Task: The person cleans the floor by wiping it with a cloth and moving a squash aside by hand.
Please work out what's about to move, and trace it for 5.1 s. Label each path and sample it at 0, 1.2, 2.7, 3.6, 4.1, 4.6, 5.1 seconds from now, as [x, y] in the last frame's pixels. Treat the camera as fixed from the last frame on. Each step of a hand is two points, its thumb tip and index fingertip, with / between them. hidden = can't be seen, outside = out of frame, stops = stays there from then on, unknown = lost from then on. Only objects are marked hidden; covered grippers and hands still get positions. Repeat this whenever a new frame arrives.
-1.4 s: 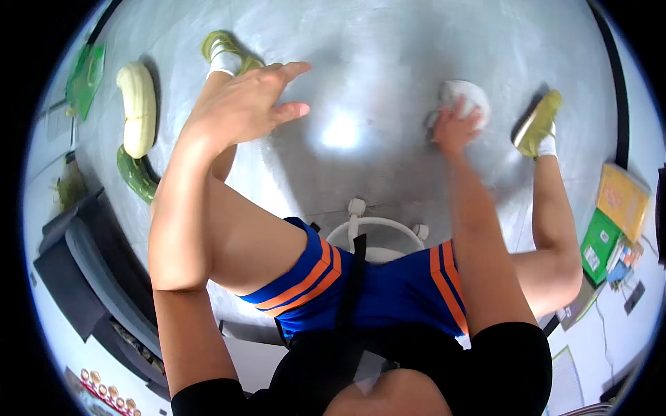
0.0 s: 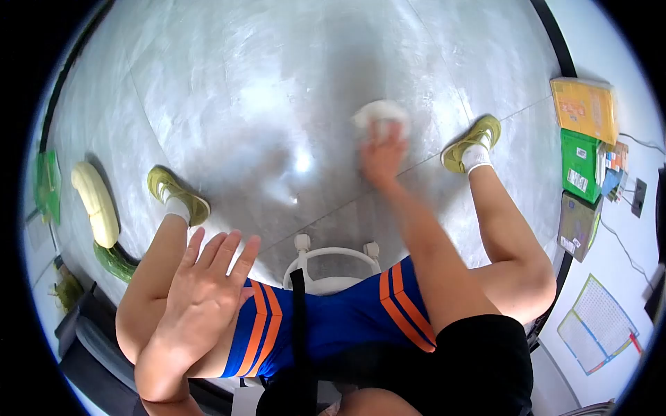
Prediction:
white cloth: [381, 121] [242, 239] [231, 214] [230, 247] [231, 134] [223, 249] [226, 245]
left hand: [243, 293]/[251, 242] outside [160, 413]/[162, 409] [198, 404]/[192, 396] [198, 399]/[198, 388] [199, 403]/[206, 395] [207, 396]/[211, 388]
right hand: [362, 144]/[371, 122] [258, 257]/[235, 253] [239, 232]/[220, 224] [244, 260]/[225, 260] [231, 152]/[221, 133] [229, 270]/[211, 260] [228, 264]/[213, 250]

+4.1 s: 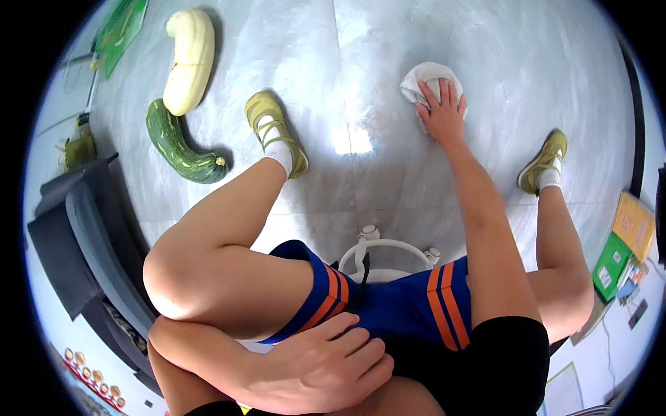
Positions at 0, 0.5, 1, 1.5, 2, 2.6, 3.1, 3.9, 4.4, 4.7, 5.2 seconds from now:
white cloth: [432, 90] [344, 188] [349, 185] [437, 184] [321, 205] [398, 207] [300, 220] [323, 243] [368, 228] [349, 212] [370, 312]
left hand: [366, 377]/[384, 359] [326, 379]/[351, 369] [332, 368]/[354, 358] [294, 348]/[319, 336] [271, 352]/[295, 347] [242, 338]/[262, 332] [232, 337]/[251, 337] [240, 329]/[259, 330] [239, 331]/[256, 330] [244, 326]/[261, 325] [247, 312]/[268, 312]
right hand: [419, 104]/[422, 83] [334, 212]/[325, 192] [335, 204]/[333, 183] [416, 187]/[433, 173] [308, 215]/[312, 199] [383, 205]/[401, 197] [282, 225]/[290, 213] [308, 248]/[322, 239] [349, 220]/[367, 216] [326, 210]/[345, 201] [370, 303]/[379, 314]

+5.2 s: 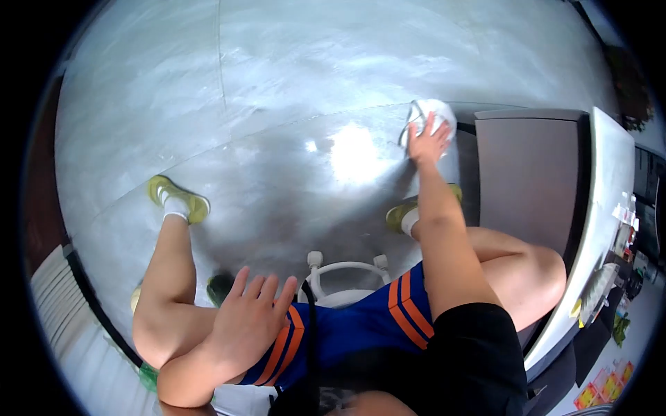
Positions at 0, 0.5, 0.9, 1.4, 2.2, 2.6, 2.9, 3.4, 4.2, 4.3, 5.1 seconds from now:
white cloth: [429, 125] [327, 118] [282, 196] [354, 195] [405, 127] [350, 181] [330, 204] [456, 153] [291, 255] [292, 255] [313, 221]
left hand: [278, 314]/[290, 282] [299, 318]/[314, 288] [303, 317]/[313, 284] [334, 374]/[351, 351] [327, 363]/[338, 339] [344, 372]/[359, 349] [351, 363]/[366, 339] [324, 354]/[335, 329] [339, 359]/[347, 339] [340, 362]/[347, 341] [341, 372]/[352, 353]
right hand: [410, 124]/[433, 112] [312, 137]/[313, 115] [285, 215]/[271, 198] [338, 209]/[347, 184] [393, 134]/[397, 114] [336, 200]/[335, 180] [325, 223]/[319, 199] [455, 142]/[472, 140] [298, 272]/[280, 266] [301, 272]/[283, 266] [308, 242]/[302, 224]

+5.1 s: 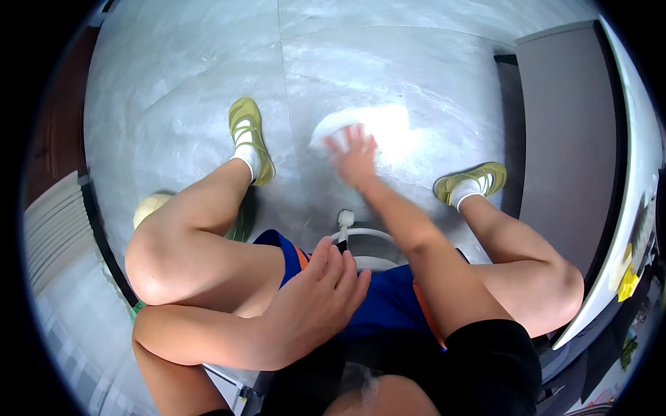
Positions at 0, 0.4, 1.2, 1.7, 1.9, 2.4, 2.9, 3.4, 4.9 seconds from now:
white cloth: [342, 135] [334, 135] [441, 110] [304, 158] [368, 104] [392, 49] [298, 144] [483, 109] [383, 145]
left hand: [337, 301]/[362, 271] [337, 279]/[360, 252] [324, 297]/[347, 266] [325, 294]/[344, 263] [326, 294]/[347, 263] [332, 284]/[355, 250] [333, 282]/[356, 248] [325, 277]/[353, 245] [313, 351]/[329, 335]
right hand: [333, 159]/[330, 137] [330, 157]/[319, 138] [425, 107]/[440, 98] [305, 183]/[289, 166] [356, 124]/[354, 101] [379, 48]/[384, 37] [300, 171]/[286, 157] [470, 111]/[480, 97] [365, 151]/[376, 133]

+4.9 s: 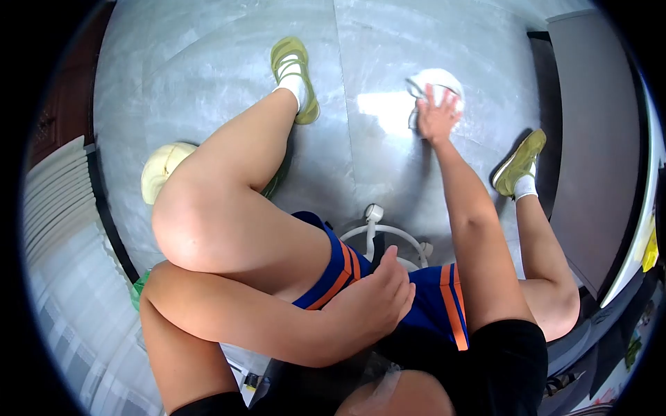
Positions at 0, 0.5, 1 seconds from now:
white cloth: [435, 97] [367, 185] [444, 111]
left hand: [383, 310]/[405, 285] [364, 317]/[389, 294] [408, 310]/[437, 285]
right hand: [417, 101]/[427, 85] [365, 209]/[352, 193] [429, 118]/[436, 100]

